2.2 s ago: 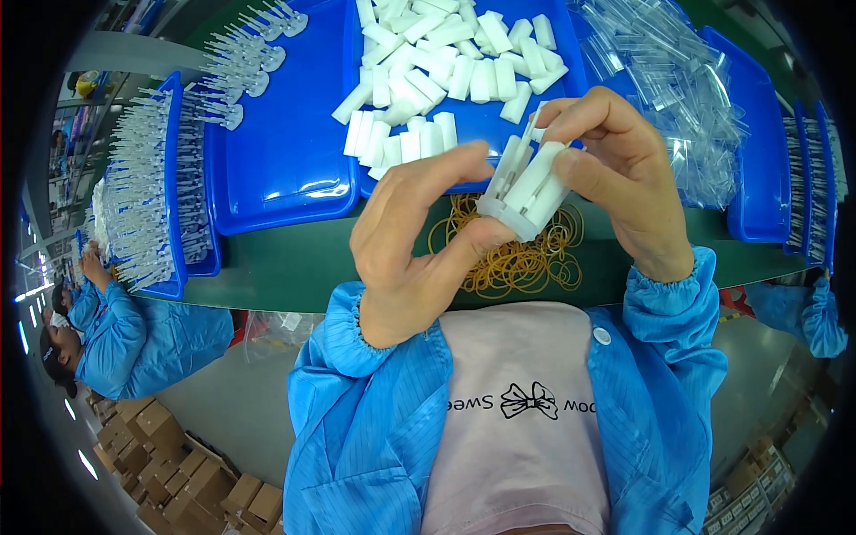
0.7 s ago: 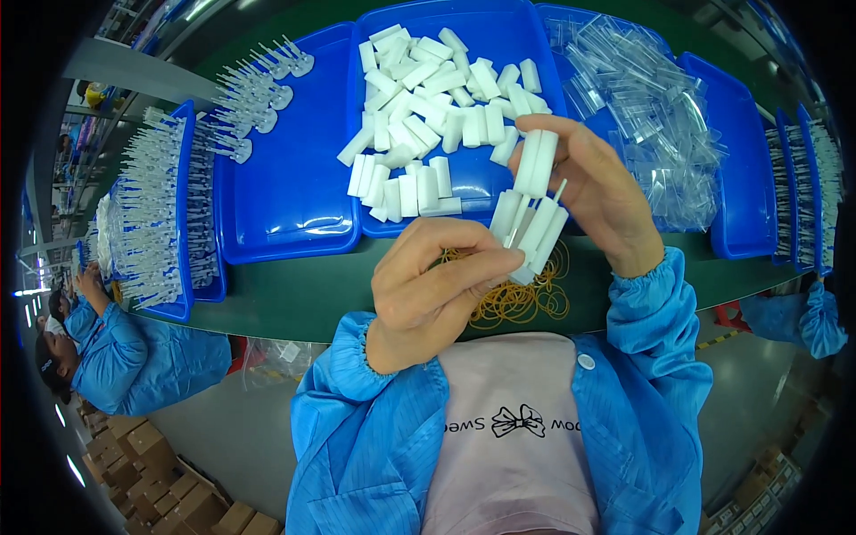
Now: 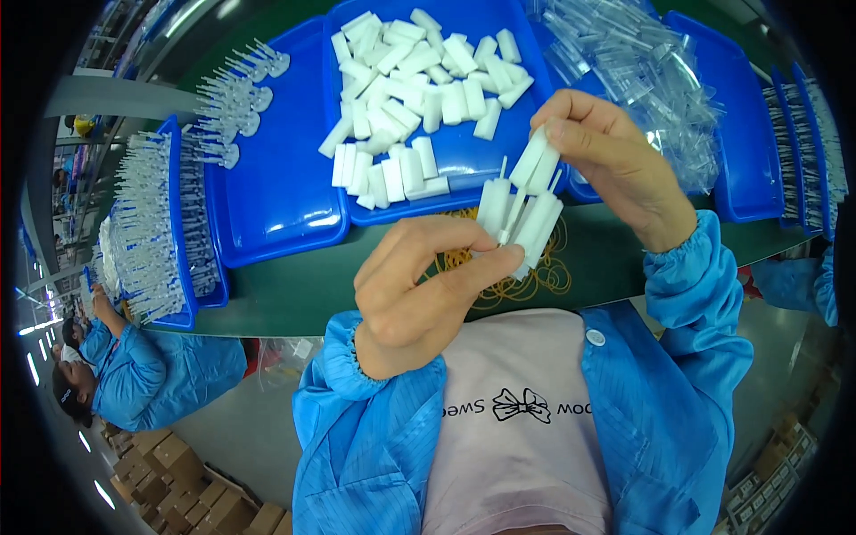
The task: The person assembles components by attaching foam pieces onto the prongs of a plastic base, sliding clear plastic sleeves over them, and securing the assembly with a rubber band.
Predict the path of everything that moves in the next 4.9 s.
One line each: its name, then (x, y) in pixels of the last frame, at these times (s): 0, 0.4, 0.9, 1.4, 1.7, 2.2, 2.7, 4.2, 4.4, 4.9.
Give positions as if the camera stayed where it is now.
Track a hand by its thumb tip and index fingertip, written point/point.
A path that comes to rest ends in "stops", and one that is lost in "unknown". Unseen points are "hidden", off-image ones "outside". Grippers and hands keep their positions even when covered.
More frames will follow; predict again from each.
pronged plastic base with foam pieces: (515, 234) (519, 237) (515, 236) (476, 197) (456, 179) (462, 181) (472, 193) (497, 222) (502, 225) (497, 195)
white foam piece: (535, 162) (526, 212) (513, 230) hidden hidden hidden hidden hidden hidden hidden
clear plastic sleeve: hidden hidden hidden hidden hidden (565, 81) (550, 173) (533, 190) (536, 190) (544, 170)
left hand: (490, 284)/(510, 253) (497, 287)/(519, 264) (523, 291)/(470, 142) (478, 223)/(468, 154) (439, 193)/(447, 140) (468, 213)/(437, 142) (483, 229)/(436, 167) (473, 227)/(475, 203) (474, 226)/(476, 206) (475, 226)/(419, 139)
right hand: (549, 131)/(539, 132) (541, 186)/(535, 178) (544, 223)/(540, 214) (562, 71)/(562, 51) (570, 73)/(576, 58) (576, 97)/(555, 70) (566, 171)/(557, 135) (541, 202)/(563, 159) (543, 192)/(559, 152) (569, 167)/(586, 115)

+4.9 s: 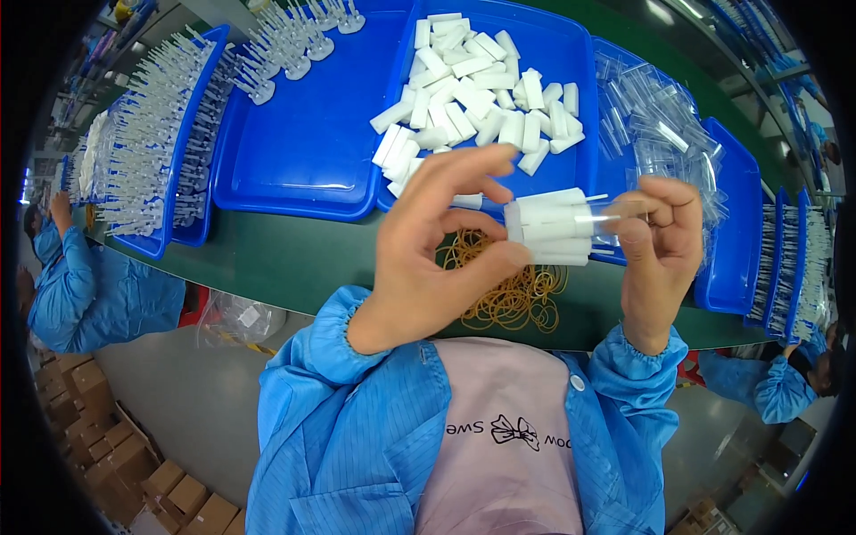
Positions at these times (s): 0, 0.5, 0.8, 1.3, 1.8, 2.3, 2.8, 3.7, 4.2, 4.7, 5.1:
pronged plastic base with foam pieces: (542, 227) (542, 214) (560, 231) (573, 248) (560, 237) (528, 231) (539, 183) (540, 171) (532, 162) (536, 167) (562, 198)
clear plastic sleeve: (591, 221) (603, 222) (603, 245) (587, 260) (572, 239) hidden hidden hidden hidden hidden hidden
clear plastic sleeve: hidden hidden hidden hidden hidden hidden hidden hidden (613, 155) (581, 151) (641, 233)
left hand: (527, 248)/(514, 155) (518, 238)/(508, 168) (528, 262)/(528, 197) (540, 288)/(542, 227) (549, 285)/(552, 197) (512, 263)/(508, 211) (484, 214)/(476, 170) (525, 187)/(535, 147) (512, 180)/(525, 150) (512, 183)/(511, 156) (533, 208)/(527, 158)
right hand: (615, 225)/(638, 188) (636, 229)/(644, 198) (622, 256)/(639, 225) (605, 279)/(630, 243) (582, 265)/(603, 242) (591, 210)/(602, 180) (596, 125)/(591, 97) (614, 143)/(624, 96) (623, 153)/(639, 107) (610, 159)/(621, 119) (605, 223)/(606, 164)

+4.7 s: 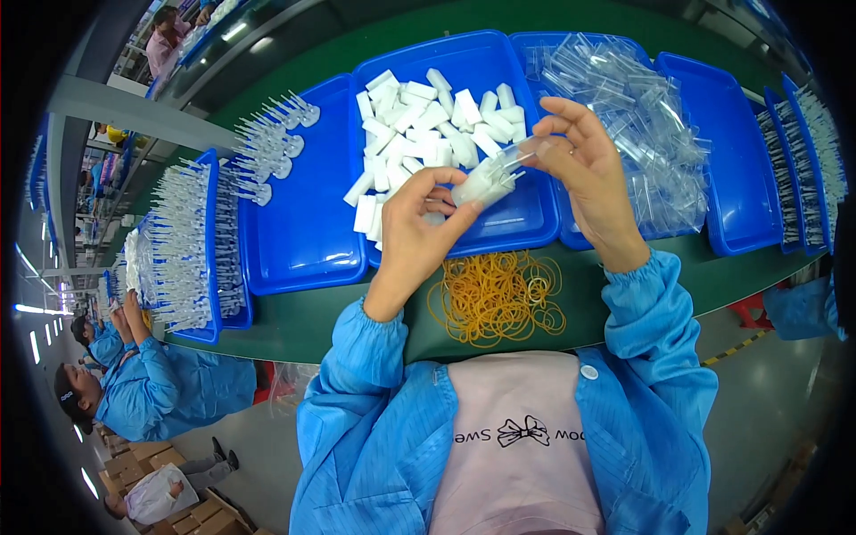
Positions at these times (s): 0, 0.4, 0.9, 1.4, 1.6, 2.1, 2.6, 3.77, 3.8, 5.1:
pronged plastic base with foam pieces: (484, 186) (491, 210) (497, 239) (495, 230) (490, 225) (478, 234) (473, 248) (478, 241) (480, 241) (500, 246)
clear plastic sleeve: (516, 155) (577, 212) (565, 232) (552, 251) (550, 243) (543, 249) (538, 258) (543, 244) (545, 244) (553, 233)
left hand: (473, 207)/(463, 184) (471, 228)/(460, 185) (484, 269)/(476, 225) (467, 234)/(477, 200) (471, 230)/(479, 197) (467, 237)/(473, 205) (461, 256)/(466, 220) (473, 276)/(461, 258) (475, 278)/(465, 261) (493, 282)/(487, 265)
right hand: (543, 150)/(545, 105) (532, 218)/(521, 162) (502, 274)/(496, 202) (511, 275)/(513, 239) (506, 268)/(509, 231) (505, 273)/(506, 234) (498, 285)/(487, 235) (543, 264)/(585, 169) (546, 264)/(582, 171) (561, 239)/(566, 190)

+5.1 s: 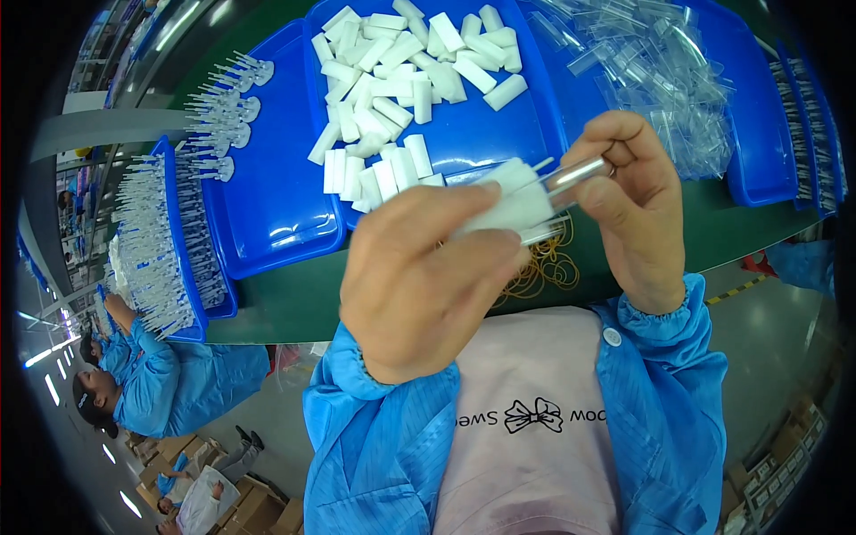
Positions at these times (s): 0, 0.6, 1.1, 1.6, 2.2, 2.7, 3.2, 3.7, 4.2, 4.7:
pronged plastic base with foam pieces: (508, 207) (541, 260) (551, 278) (517, 222) (515, 206) (517, 215) (514, 233) (509, 237) (520, 227) (539, 249)
clear plastic sleeve: (572, 183) (578, 249) (575, 295) hidden hidden hidden hidden hidden hidden hidden
clear plastic sleeve: hidden hidden hidden (618, 144) (615, 186) (582, 190) (579, 215) (580, 222) (597, 193) (604, 235)
left hand: (498, 248)/(491, 231) (514, 304)/(515, 249) (523, 329)/(518, 236) (499, 268)/(490, 207) (504, 248)/(487, 198) (505, 257)/(488, 206) (499, 262)/(487, 217) (505, 265)/(497, 223) (502, 272)/(471, 178) (500, 300)/(493, 228)
right hand: (584, 192)/(584, 128) (596, 247)/(598, 196) (594, 326)/(619, 259) (609, 180)/(618, 128) (668, 183)/(657, 94) (621, 207)/(618, 110) (598, 245)/(610, 160) (600, 252)/(612, 165) (608, 215)/(610, 147) (638, 217)/(630, 183)

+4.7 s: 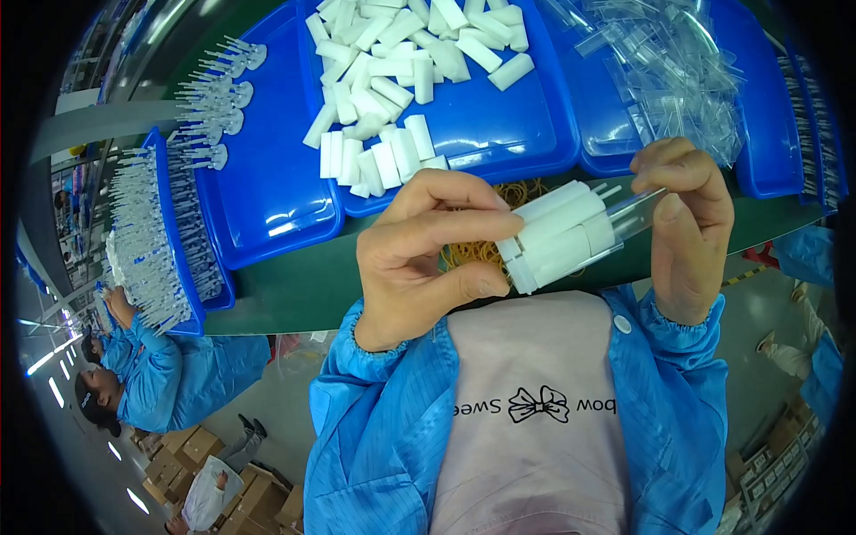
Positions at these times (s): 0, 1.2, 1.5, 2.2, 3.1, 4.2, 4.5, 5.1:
pronged plastic base with foam pieces: (551, 238) (551, 228) (517, 203) (505, 187) (495, 190) (491, 218) (494, 219) (490, 212)
clear plastic sleeve: (618, 225) (565, 258) hidden hidden hidden hidden hidden hidden
clear plastic sleeve: hidden hidden hidden (634, 120) (581, 191) (568, 189) (563, 200) (550, 181)
left hand: (511, 291)/(503, 216) (520, 283)/(511, 192) (508, 253)/(487, 168) (509, 234)/(480, 157) (501, 224)/(481, 185) (493, 232)/(473, 199) (495, 234)/(480, 205) (502, 225)/(475, 186)
right hand: (654, 207)/(646, 172) (592, 270)/(606, 246) (615, 183)/(629, 147) (640, 125)/(640, 68) (583, 216)/(602, 150) (575, 214)/(594, 141) (581, 225)/(589, 146) (568, 201)/(573, 138)

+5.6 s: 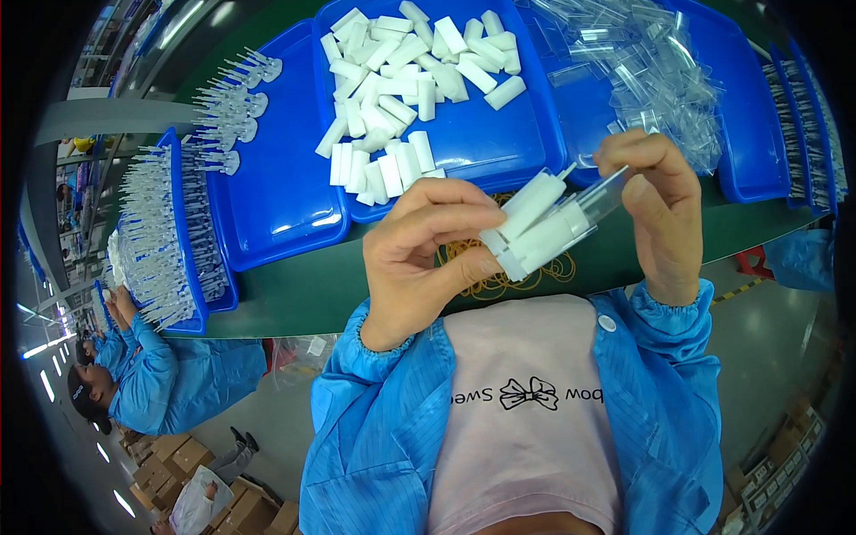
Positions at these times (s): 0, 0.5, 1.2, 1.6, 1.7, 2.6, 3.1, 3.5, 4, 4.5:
pronged plastic base with foam pieces: (531, 227) (538, 234) (530, 223) (532, 218) (524, 209) (533, 272) (539, 265) (512, 234) (514, 238) (501, 242)
clear plastic sleeve: (588, 207) (562, 254) hidden hidden hidden hidden hidden hidden hidden hidden
clear plastic sleeve: hidden hidden hidden hidden hidden (589, 72) (603, 103) (616, 137) (632, 196) (617, 223)
left hand: (500, 261)/(494, 211) (509, 265)/(498, 237) (524, 263)/(512, 198) (507, 248)/(504, 206) (500, 249)/(489, 200) (551, 303)/(550, 237) (535, 285)/(549, 211) (482, 225)/(496, 177) (513, 263)/(507, 186) (523, 260)/(504, 207)
right hand: (623, 186)/(611, 148) (590, 247)/(593, 218) (563, 256)/(593, 192) (572, 265)/(631, 180) (600, 235)/(655, 158) (580, 85)/(589, 51) (718, 511)/(708, 526) (716, 533)/(713, 530) (577, 215)/(566, 170) (555, 231)/(548, 214)

